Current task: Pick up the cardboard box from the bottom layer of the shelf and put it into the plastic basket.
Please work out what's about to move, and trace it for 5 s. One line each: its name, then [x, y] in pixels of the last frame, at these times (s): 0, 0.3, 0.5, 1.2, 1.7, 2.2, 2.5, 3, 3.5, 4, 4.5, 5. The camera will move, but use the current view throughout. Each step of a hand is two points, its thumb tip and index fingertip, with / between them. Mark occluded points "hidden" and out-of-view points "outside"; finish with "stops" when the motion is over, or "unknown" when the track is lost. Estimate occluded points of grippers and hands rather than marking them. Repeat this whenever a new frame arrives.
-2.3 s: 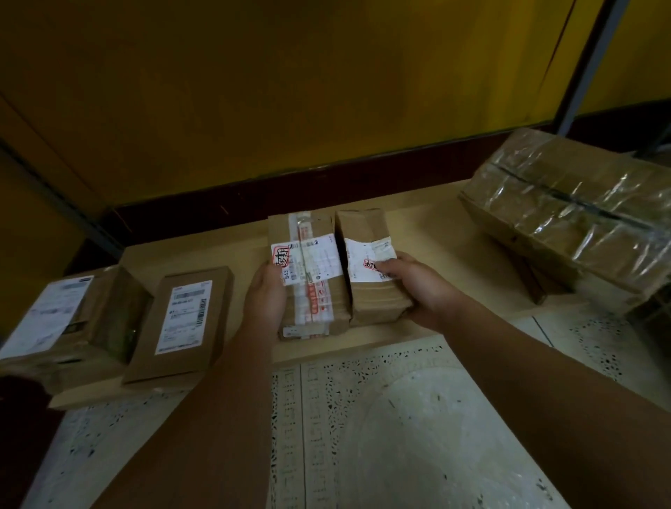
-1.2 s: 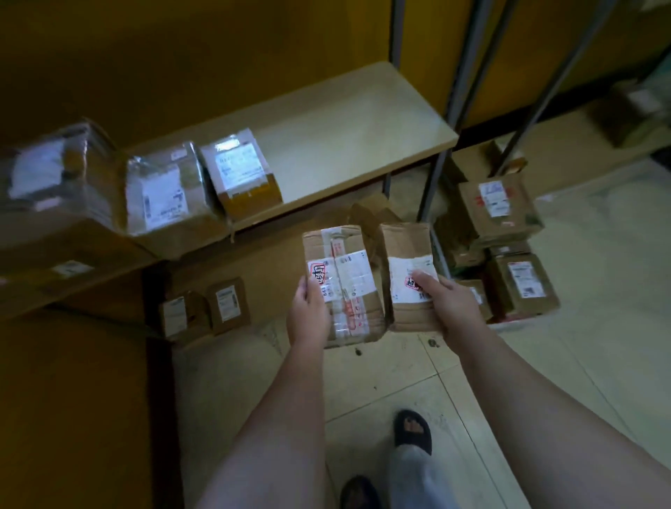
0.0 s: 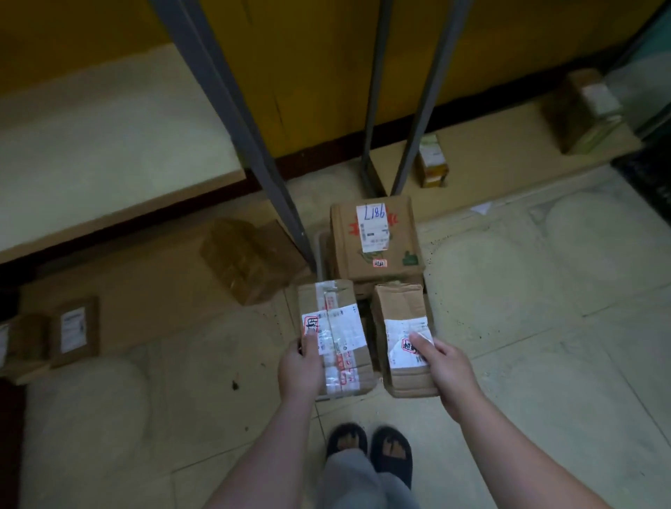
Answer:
small box with red-printed tape: [335, 337] [347, 327] [353, 326] [358, 330] stops
small creased box with white label: [406, 339] [397, 326] [400, 318] [424, 314] stops
large tape-wrapped box with yellowish label: [243, 260] [243, 260] [243, 260] [243, 260] [243, 260] [243, 260] [243, 260] [243, 260] [247, 263] [208, 264] [177, 285] [190, 279]
left hand: [308, 330]/[320, 349] [329, 321]/[336, 338] [336, 321]/[341, 334] [344, 324]/[339, 332] [338, 322]/[331, 327] [261, 315]/[255, 313] [164, 326]/[162, 326] [117, 344]/[122, 350] [187, 298]/[192, 301] [167, 272]/[181, 271] [155, 284]/[163, 292] [157, 291]/[172, 290]
right hand: [409, 334]/[404, 338] [397, 321]/[395, 323] [401, 313]/[399, 317] [425, 311]/[422, 315] [428, 304]/[437, 301] [362, 291]/[376, 273] [264, 285]/[279, 259] [221, 320]/[253, 314] [230, 293]/[268, 280] [201, 302]/[221, 264] [178, 322]/[175, 293] [185, 294]/[194, 288]

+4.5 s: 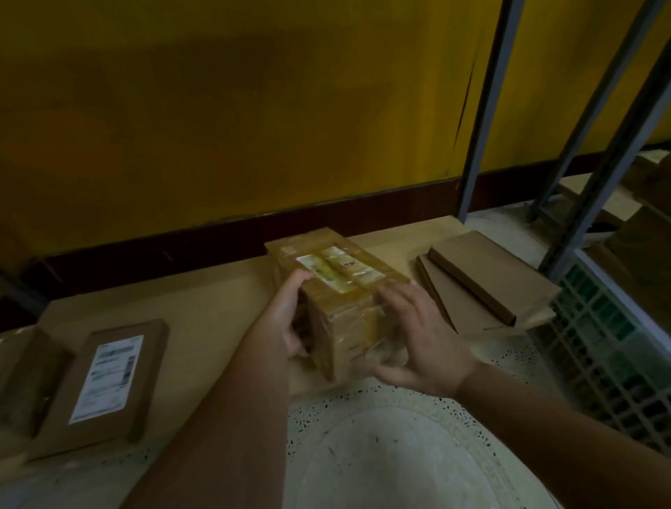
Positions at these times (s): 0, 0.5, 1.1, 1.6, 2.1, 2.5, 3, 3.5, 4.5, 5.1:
large tape-wrapped box with yellowish label: [338, 297] [356, 292] [356, 292] [356, 294] [513, 351] hidden hidden outside outside outside
left hand: [321, 275]/[326, 297] [323, 288]/[338, 299] [319, 269]/[344, 285] [325, 273]/[352, 284] [449, 244]/[486, 289] unknown
right hand: [367, 358]/[373, 287] [395, 290]/[374, 302] [395, 284]/[373, 289] [395, 288]/[383, 280] outside/[616, 298] unknown

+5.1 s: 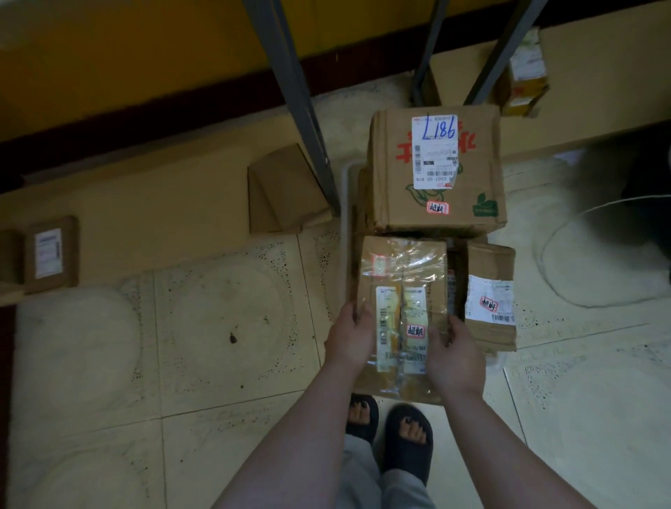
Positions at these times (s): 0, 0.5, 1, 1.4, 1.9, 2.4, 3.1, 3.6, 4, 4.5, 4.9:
flat box with white label: [262, 208] [262, 208] [262, 208] [262, 208] [262, 208] [262, 208] [239, 219] [162, 172] [181, 210] [187, 211] [187, 210]
flat box with cream label: [290, 187] [290, 187] [290, 187] [290, 187] [290, 187] [288, 188] [248, 189] [242, 196] [250, 210] stops
left hand: [368, 299]/[370, 301] [282, 316]/[285, 302] [49, 305]/[77, 302] [35, 294]/[61, 298] [175, 251]/[183, 254] [237, 223]/[237, 232] [228, 212]/[232, 216] [174, 200]/[148, 171] [197, 228]/[186, 195] [215, 229]/[200, 201] [208, 232]/[184, 199]
right hand: [433, 325]/[438, 313] [393, 322]/[407, 291] [181, 323]/[214, 302] [150, 335]/[177, 325] [248, 261]/[265, 256] [283, 212]/[300, 224] [258, 222]/[263, 223] [253, 223]/[253, 214] [263, 247]/[256, 230] [253, 231]/[271, 218] [256, 232]/[271, 235]

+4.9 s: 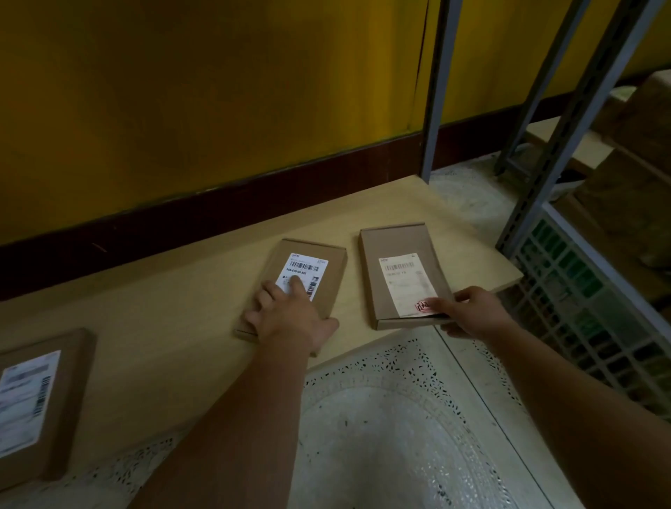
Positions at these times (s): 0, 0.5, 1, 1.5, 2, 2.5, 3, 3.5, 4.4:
flat box with white label: [295, 291] [298, 293] [314, 296] [315, 260] [308, 265] [366, 231] hidden hidden outside
flat box with cream label: [405, 275] [407, 280] [402, 286] [412, 249] [421, 245] outside hidden hidden outside
left hand: [335, 318]/[291, 274] [282, 291]/[259, 309] [277, 278]/[284, 292] [277, 257]/[283, 247] [272, 257]/[279, 250] [239, 173]/[255, 166] unknown
right hand: [426, 302]/[444, 308] [430, 311]/[434, 307] [418, 288]/[415, 299] [440, 259]/[432, 255] [448, 261]/[439, 260] outside unknown

